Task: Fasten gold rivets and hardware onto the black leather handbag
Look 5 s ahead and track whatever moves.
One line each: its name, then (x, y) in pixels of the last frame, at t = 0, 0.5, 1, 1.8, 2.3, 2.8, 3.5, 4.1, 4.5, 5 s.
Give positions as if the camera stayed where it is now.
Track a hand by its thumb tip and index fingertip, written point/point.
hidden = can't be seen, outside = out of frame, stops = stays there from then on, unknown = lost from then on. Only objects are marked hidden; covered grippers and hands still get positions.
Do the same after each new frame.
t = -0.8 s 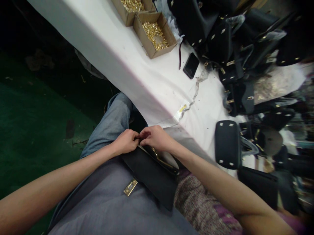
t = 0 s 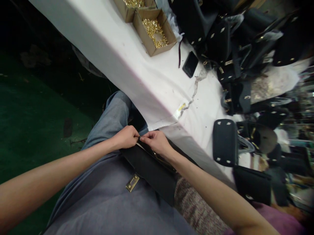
left hand: (137, 139)/(133, 144) (137, 140)/(135, 144) (136, 142)/(136, 145) (138, 140)/(137, 143) (138, 139)/(138, 143) (137, 140)/(137, 143) (137, 140)/(137, 142) (137, 141)/(138, 141) (138, 139)/(139, 142) (141, 137)/(144, 135)
right hand: (140, 138)/(142, 140) (141, 138)/(142, 141) (142, 139)/(142, 141) (143, 143)/(141, 134) (143, 144)/(141, 136) (143, 143)/(140, 136) (142, 143)/(140, 137) (142, 143)/(140, 137) (143, 142)/(140, 135) (148, 140)/(142, 133)

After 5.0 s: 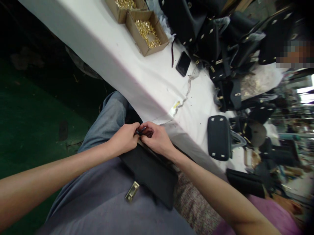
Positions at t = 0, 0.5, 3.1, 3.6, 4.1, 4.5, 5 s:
black leather handbag with gold clasp: (150, 166) (150, 167) hidden hidden (150, 132) (154, 147) (153, 150)
small gold rivet: hidden hidden hidden hidden outside (171, 71) (178, 89)
right hand: (144, 138)/(138, 131) (143, 139)/(136, 129) outside outside outside (173, 71)/(170, 72) (167, 86)/(164, 86)

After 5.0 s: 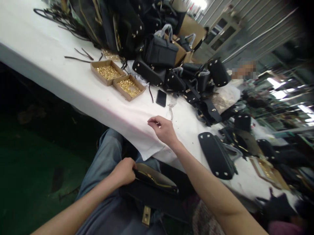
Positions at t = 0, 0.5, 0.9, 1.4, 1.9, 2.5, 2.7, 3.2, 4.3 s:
black leather handbag with gold clasp: (153, 186) (151, 198) (150, 197) (148, 198) (147, 198) (147, 198) (146, 200) (144, 201) (143, 207)
left hand: (132, 174)/(137, 173) (132, 173)/(136, 176) (132, 175)/(135, 175) (131, 176)/(133, 176) (131, 177)/(131, 176) (129, 178)/(130, 177) (128, 179)/(131, 178) (127, 180)/(128, 181) (127, 178)/(129, 180)
right hand: (150, 124)/(148, 124) (140, 174)/(135, 173) (139, 170)/(136, 172) (137, 172)/(134, 174) (134, 174)/(131, 175) (133, 174)/(130, 175) (133, 175)/(130, 176) (133, 175)/(131, 177) (129, 179)/(127, 175)

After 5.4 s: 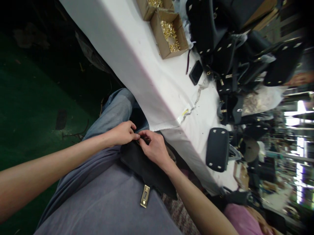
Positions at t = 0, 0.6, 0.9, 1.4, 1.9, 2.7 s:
black leather handbag with gold clasp: (148, 166) (149, 167) (149, 167) (150, 168) (156, 153) (166, 148)
left hand: (140, 137)/(138, 130) (141, 139)/(139, 134) (140, 137)/(137, 134) (135, 140)/(136, 138) (140, 152)/(142, 125) (155, 143)/(149, 128)
right hand: (140, 138)/(137, 136) (140, 139)/(137, 135) (140, 140)/(138, 133) (141, 142)/(139, 142) (165, 132)/(159, 127) (180, 129)/(174, 123)

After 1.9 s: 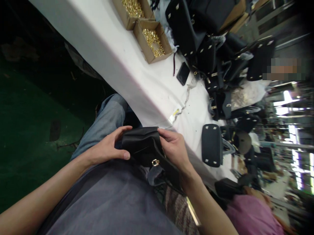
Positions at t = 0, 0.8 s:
black leather handbag with gold clasp: (148, 155) (158, 149)
left hand: (132, 156)/(134, 129) (147, 145)/(140, 131)
right hand: (155, 134)/(150, 130) (168, 130)/(164, 124)

